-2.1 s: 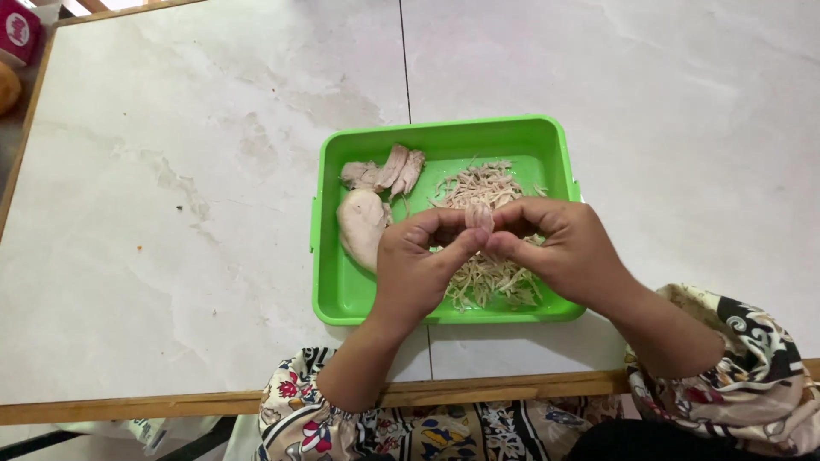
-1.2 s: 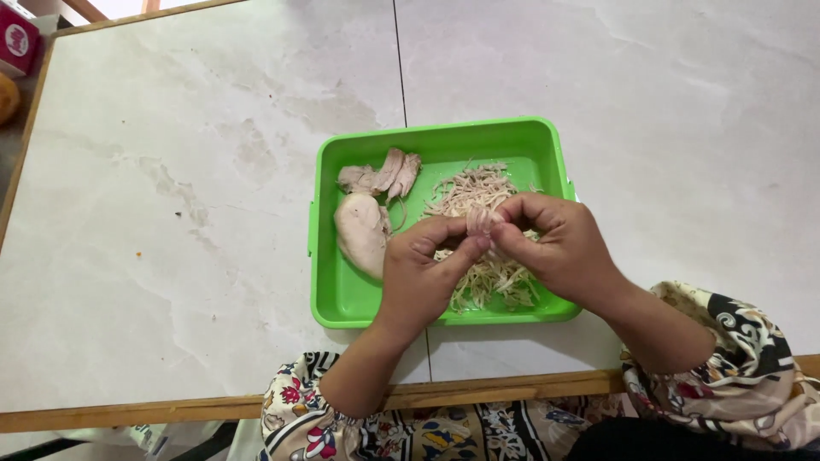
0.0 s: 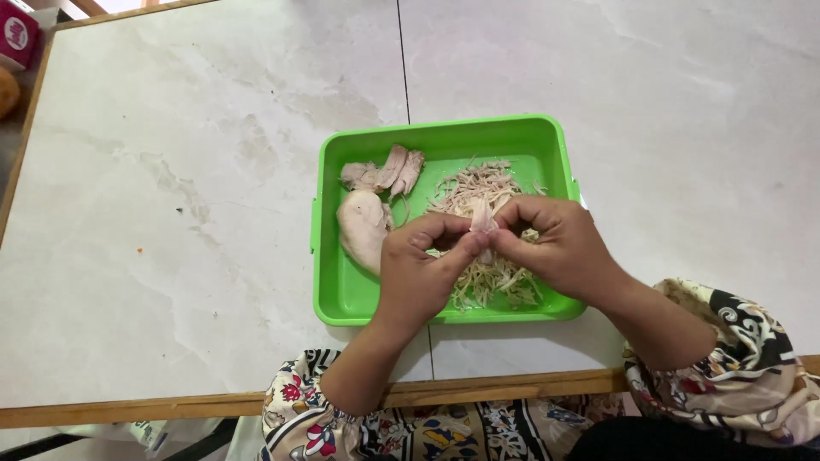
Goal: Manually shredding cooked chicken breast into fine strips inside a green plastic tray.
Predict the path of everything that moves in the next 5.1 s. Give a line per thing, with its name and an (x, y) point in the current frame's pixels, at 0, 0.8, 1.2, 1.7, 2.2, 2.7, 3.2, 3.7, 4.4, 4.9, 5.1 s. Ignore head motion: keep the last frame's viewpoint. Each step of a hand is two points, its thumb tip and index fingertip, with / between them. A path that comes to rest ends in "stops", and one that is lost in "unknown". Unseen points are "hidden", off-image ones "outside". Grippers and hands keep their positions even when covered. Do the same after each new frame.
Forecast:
small cooked chicken chunk: (483, 220) (486, 222) (481, 215) (477, 220) (477, 224) (491, 221) (470, 214) (478, 215) (362, 186) (470, 222) (477, 224)
left hand: (486, 232)/(476, 226) (491, 234)/(487, 228) (477, 229)/(469, 214) (476, 229)/(475, 224) (475, 236)/(476, 239) (488, 234)/(480, 235) (470, 223)/(469, 219) (471, 224)/(469, 218) (370, 190)/(375, 190) (473, 229)/(473, 232) (484, 233)/(478, 236)
right hand: (488, 233)/(491, 239) (502, 208)/(498, 225) (484, 237)/(486, 239) (554, 157)/(547, 174) (529, 186)/(521, 204) (489, 231)/(493, 239) (511, 209)/(499, 206) (484, 239)/(482, 232) (528, 187)/(524, 197) (491, 232)/(491, 219) (493, 233)/(488, 229)

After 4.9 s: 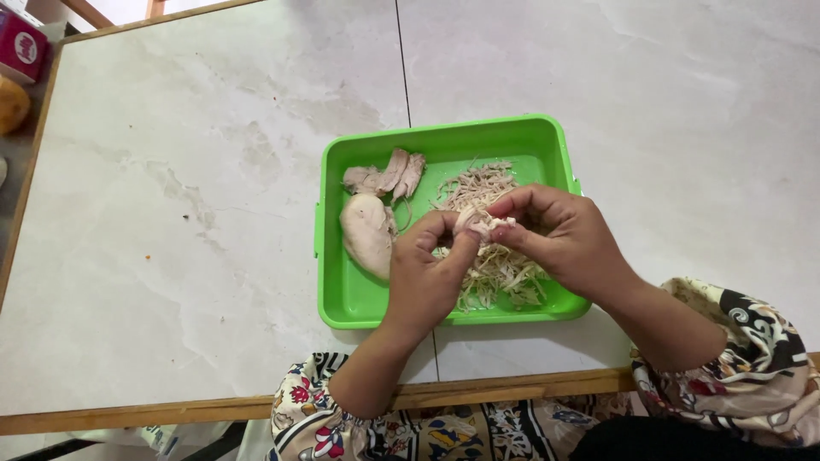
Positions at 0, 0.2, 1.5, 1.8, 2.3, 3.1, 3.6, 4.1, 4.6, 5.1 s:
small cooked chicken chunk: (473, 224) (479, 226) (466, 227) (468, 223) (485, 227) (483, 225) (438, 207) (484, 227) (486, 226) (472, 220)
left hand: (476, 231)/(476, 234) (486, 235)/(481, 238) (485, 231)/(478, 244) (481, 233)/(478, 241) (484, 235)/(481, 231) (484, 235)/(481, 234) (442, 215)/(447, 215) (489, 237)/(484, 231) (490, 237)/(482, 227) (477, 231)/(473, 228)
right hand: (493, 233)/(493, 221) (496, 234)/(491, 231) (483, 236)/(487, 238) (516, 201)/(514, 200) (491, 235)/(489, 238) (488, 238)/(500, 245) (552, 165)/(548, 178) (536, 182)/(524, 199) (494, 234)/(493, 236) (518, 200)/(505, 202)

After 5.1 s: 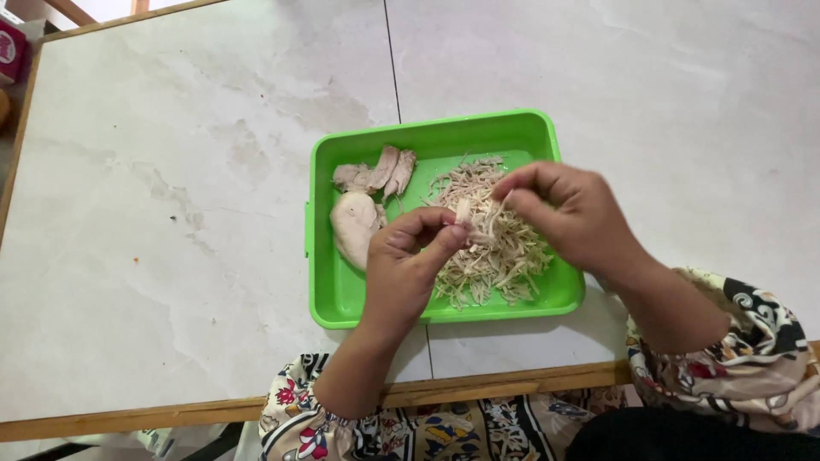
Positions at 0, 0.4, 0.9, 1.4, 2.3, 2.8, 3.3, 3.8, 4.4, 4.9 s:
small cooked chicken chunk: (464, 216) (468, 222) (477, 221) (474, 226) (468, 219) (481, 227) (478, 226) (387, 228) hidden hidden
pinkish cooked chicken piece: (401, 170) (401, 170) (401, 170) (401, 170) (401, 170) (401, 170) (401, 170) (401, 170) (401, 170) (418, 149)
left hand: (469, 227)/(465, 224) (465, 227)/(467, 226) (481, 234)/(471, 229) (478, 229)/(470, 232) (470, 231)/(470, 222) (482, 235)/(476, 237) (485, 231)/(479, 231) (373, 228)/(372, 224) (376, 167)/(377, 192) (413, 155)/(411, 170)
right hand: (510, 195)/(497, 197) (505, 196)/(501, 206) (482, 239)/(481, 201) (480, 242)/(488, 220) (503, 211)/(494, 203) (485, 228)/(489, 237) (486, 228)/(489, 232) (539, 172)/(541, 178) (497, 230)/(471, 209) (494, 204)/(486, 191)

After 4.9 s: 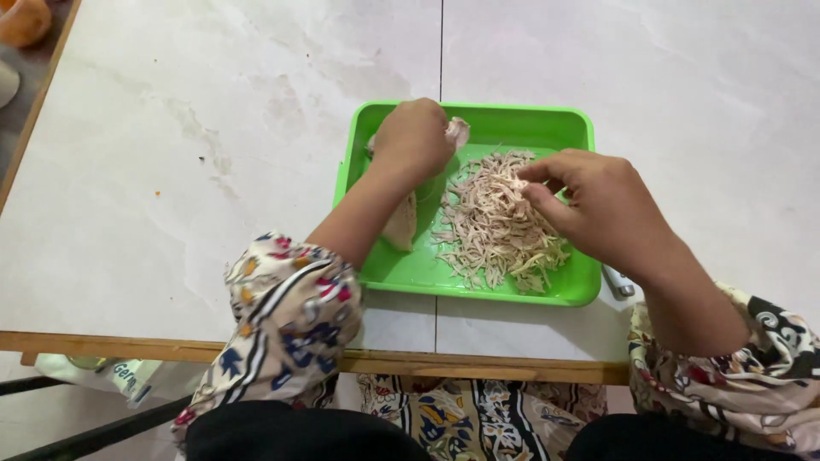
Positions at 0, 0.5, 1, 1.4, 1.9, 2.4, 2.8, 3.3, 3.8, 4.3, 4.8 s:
pinkish cooked chicken piece: (455, 132) (477, 162) (451, 174) (515, 171) (518, 195) (511, 195) (521, 204) (517, 206) (506, 194) (522, 206) (516, 206)
left hand: (448, 137)/(444, 151) (482, 172)/(486, 168) (452, 174)/(448, 168) (520, 181)/(523, 177) (522, 204)/(512, 196) (513, 204)/(508, 201) (521, 213)/(515, 212) (513, 212)/(512, 210) (510, 193)/(506, 198) (523, 209)/(517, 210) (520, 211)/(509, 211)
right hand: (527, 191)/(520, 179) (527, 158)/(527, 168) (473, 169)/(460, 172) (552, 170)/(545, 183) (520, 204)/(519, 209) (575, 165)/(573, 169) (527, 210)/(523, 220) (521, 210)/(519, 209) (606, 145)/(597, 152) (544, 195)/(543, 202) (520, 213)/(516, 217)

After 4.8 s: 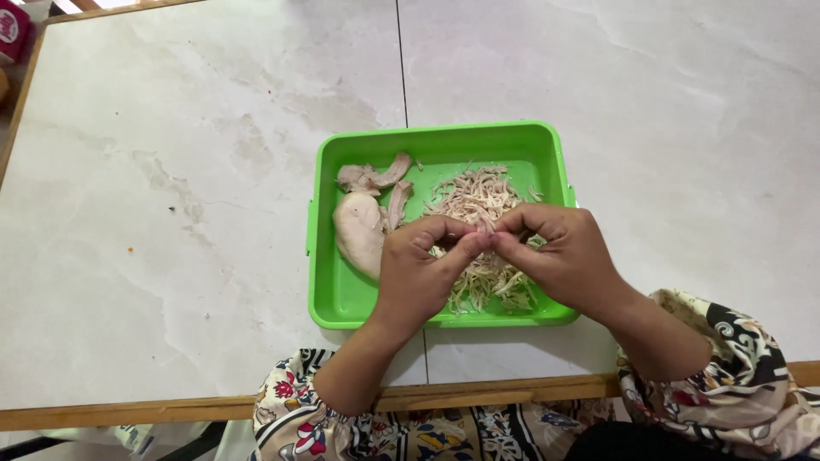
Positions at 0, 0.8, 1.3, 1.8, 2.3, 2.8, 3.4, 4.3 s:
right hand: (491, 237)/(488, 241) (498, 231)/(497, 242) (494, 243)/(491, 243) (510, 223)/(506, 225) (500, 230)/(503, 235) (488, 238)/(490, 236) (492, 241)/(489, 240) (494, 238)/(494, 244)

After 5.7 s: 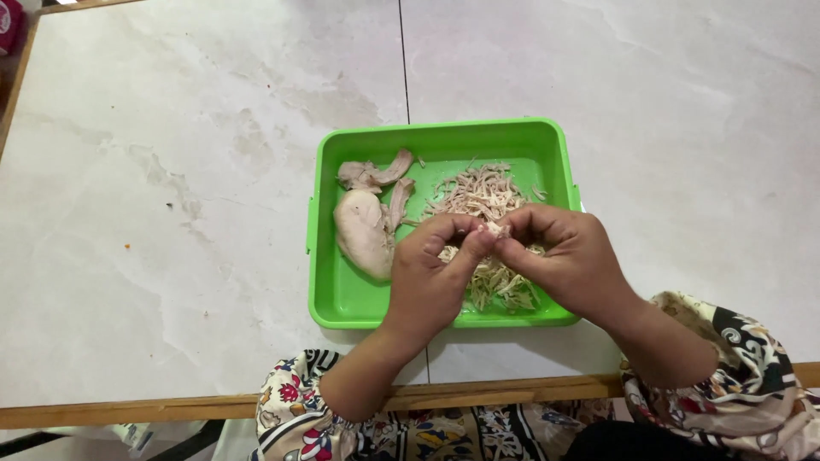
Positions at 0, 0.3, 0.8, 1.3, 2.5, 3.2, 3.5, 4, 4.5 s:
pinkish cooked chicken piece: (493, 230) (496, 248) (496, 227) (499, 233) hidden hidden hidden hidden hidden
narrow cooked chicken strip: (400, 201) (400, 201) (400, 201) (400, 201) (413, 192) (486, 221) (492, 222) (467, 207) (468, 229)
left hand: (489, 229)/(485, 235) (504, 250)/(500, 258) (500, 238)/(488, 240) (494, 235)/(494, 239) (421, 219)/(404, 194) (485, 230)/(484, 215) (498, 239)/(489, 228) (483, 223)/(478, 221) (473, 243)/(477, 250)
right hand: (493, 242)/(493, 242) (519, 221)/(513, 226) (507, 238)/(501, 206) (501, 249)/(518, 224) (436, 209)/(442, 193) (496, 231)/(490, 233) (496, 229)/(500, 237) (518, 211)/(512, 215) (505, 218)/(506, 230)

